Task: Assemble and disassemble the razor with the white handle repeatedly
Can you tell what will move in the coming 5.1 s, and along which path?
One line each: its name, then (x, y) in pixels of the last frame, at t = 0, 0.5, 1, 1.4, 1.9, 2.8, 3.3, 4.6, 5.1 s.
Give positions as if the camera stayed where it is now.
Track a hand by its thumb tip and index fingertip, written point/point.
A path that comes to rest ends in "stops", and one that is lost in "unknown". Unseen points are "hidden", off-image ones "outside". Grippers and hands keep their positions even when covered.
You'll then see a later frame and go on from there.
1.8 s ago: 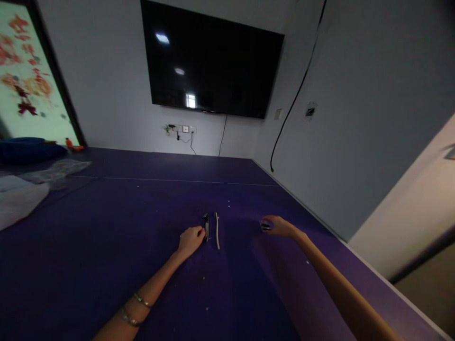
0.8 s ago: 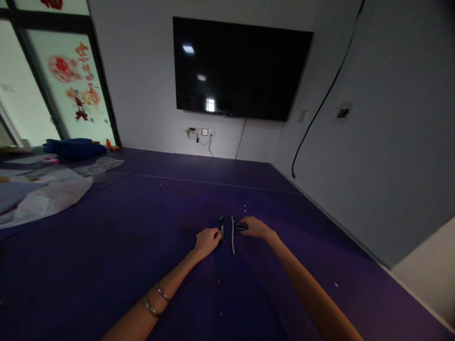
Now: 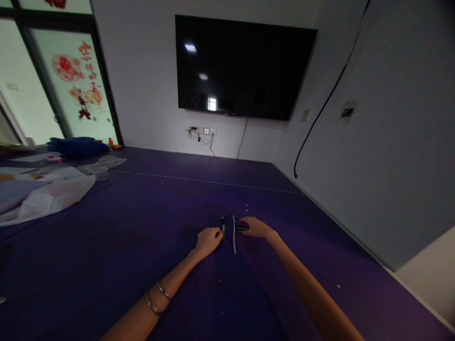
black and silver razor handle: (223, 230) (223, 230) (223, 230) (223, 230) (223, 230) (223, 230) (225, 232) hidden (210, 224)
left hand: (221, 232)/(220, 238) (211, 221)/(212, 224) (200, 222)/(197, 216) (200, 222)/(197, 216) (200, 222)/(197, 215) (229, 224)/(221, 221) (227, 222)/(224, 224) unknown
right hand: (243, 231)/(239, 229) (255, 227)/(254, 218) (261, 234)/(259, 227) stops

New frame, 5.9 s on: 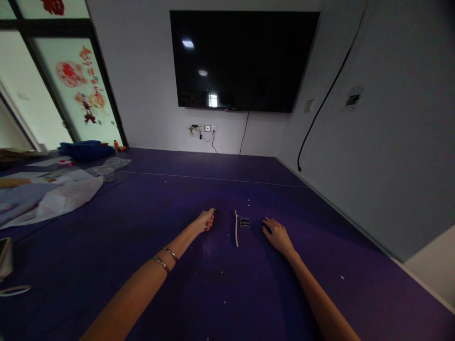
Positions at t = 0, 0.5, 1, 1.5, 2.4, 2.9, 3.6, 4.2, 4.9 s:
black and silver razor handle: (210, 219) (213, 214) (217, 221) (217, 220) (219, 219) (217, 213) (208, 205) (209, 207) (212, 212)
long white handle: (236, 228) (236, 228) (236, 228) (236, 228) (236, 228) (236, 228) (236, 228) (234, 228) (245, 206)
dark razor blade head: (215, 210) (216, 204) (221, 212) (222, 211) (223, 211) (224, 210) (220, 217) stops
left hand: (214, 209)/(213, 217) (215, 205)/(214, 218) (220, 213)/(217, 228) (220, 214)/(217, 228) (221, 215)/(218, 227) (217, 209)/(216, 224) (209, 199)/(210, 213) (210, 202)/(211, 215) (213, 203)/(218, 212)
right hand: (264, 228)/(262, 221) (250, 217)/(245, 212) (226, 211)/(225, 211) (226, 213)/(225, 213) (227, 212)/(225, 211) (228, 212)/(226, 212) (224, 219)/(220, 221) (235, 223)/(233, 220) (250, 214)/(246, 209)

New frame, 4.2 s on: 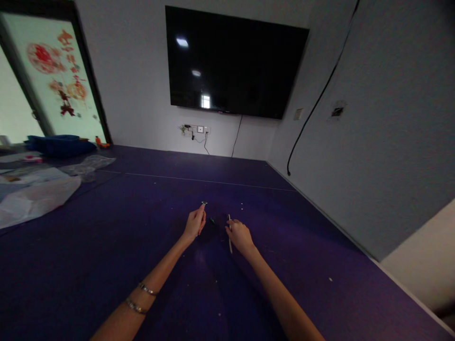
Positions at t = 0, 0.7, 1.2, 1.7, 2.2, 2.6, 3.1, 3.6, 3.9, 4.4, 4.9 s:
black and silver razor handle: (203, 211) (206, 216) (224, 219) (219, 217) (222, 221) (223, 222) (220, 223) (221, 222) (224, 224) stops
long white handle: (230, 234) (241, 211) (254, 202) (249, 210) (245, 214) (246, 214) (245, 219) (246, 220) (247, 215) (247, 218) (250, 218)
left hand: (204, 206)/(204, 219) (207, 207)/(213, 217) (230, 211)/(229, 215) (228, 220)/(221, 220) (231, 225)/(223, 224) (232, 226)/(225, 225) (232, 227)/(226, 226) (234, 227)/(228, 226) (233, 227)/(225, 227) (233, 229)/(227, 228) (234, 229)/(229, 228)
right hand: (228, 227)/(227, 224) (244, 218)/(240, 213) (260, 209)/(256, 208) (261, 218)/(254, 215) (258, 220)/(252, 218) (258, 220)/(253, 218) (259, 222)/(253, 220) (259, 224)/(254, 222) (260, 221)/(254, 218) (260, 223)/(255, 220) (263, 223)/(258, 221)

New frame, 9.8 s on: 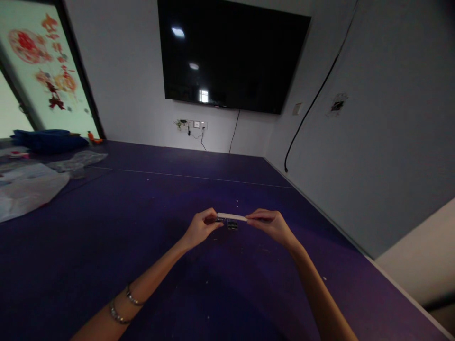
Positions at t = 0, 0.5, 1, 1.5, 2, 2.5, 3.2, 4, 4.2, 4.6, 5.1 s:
long white handle: (236, 217) (236, 219) (237, 219) (241, 207) (252, 202) (237, 229) (234, 237) stops
left hand: (224, 224)/(216, 224) (225, 225)/(215, 225) (226, 227)/(218, 226) (224, 224)/(217, 224) (215, 214)/(212, 218) (216, 216)/(219, 217) (218, 220)/(219, 221) (217, 220)/(219, 221) (217, 221)/(219, 221) (218, 221)/(219, 220) (220, 223)/(220, 223)
right hand: (249, 222)/(245, 220) (248, 222)/(244, 220) (249, 223)/(245, 220) (254, 214)/(250, 206) (255, 214)/(252, 207) (238, 243)/(236, 229) (235, 254)/(232, 239) (233, 253)/(230, 237) (233, 254)/(230, 238) (232, 253)/(230, 238) (232, 250)/(231, 236)

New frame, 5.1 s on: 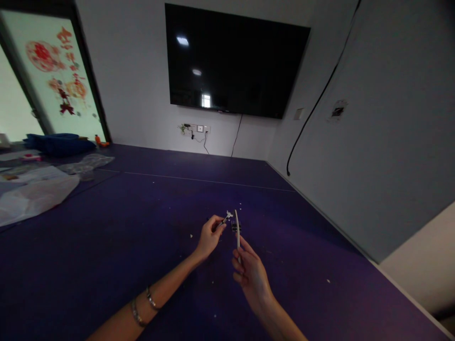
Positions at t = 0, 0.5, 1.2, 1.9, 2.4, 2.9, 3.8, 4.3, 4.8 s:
black and silver razor handle: (224, 221) (224, 222) (221, 218) (223, 224) (225, 227) (227, 232) (228, 232) (221, 220) (220, 220)
long white handle: (238, 237) (238, 236) (258, 210) (246, 223) (244, 224) (245, 224) (246, 224) (243, 219) (232, 236)
left hand: (225, 224)/(225, 225) (226, 225)/(225, 225) (225, 221)/(224, 220) (226, 223)/(230, 225) (227, 222)/(230, 226) (230, 223)/(233, 231) (232, 223)/(234, 231) (226, 220)/(227, 221) (224, 221)/(226, 223)
right hand: (237, 250)/(236, 237) (237, 252)/(235, 238) (256, 222)/(254, 214) (253, 222)/(255, 238) (252, 222)/(253, 239) (253, 223)/(253, 238) (256, 222)/(256, 237) (244, 228)/(239, 234) (234, 246)/(228, 247)

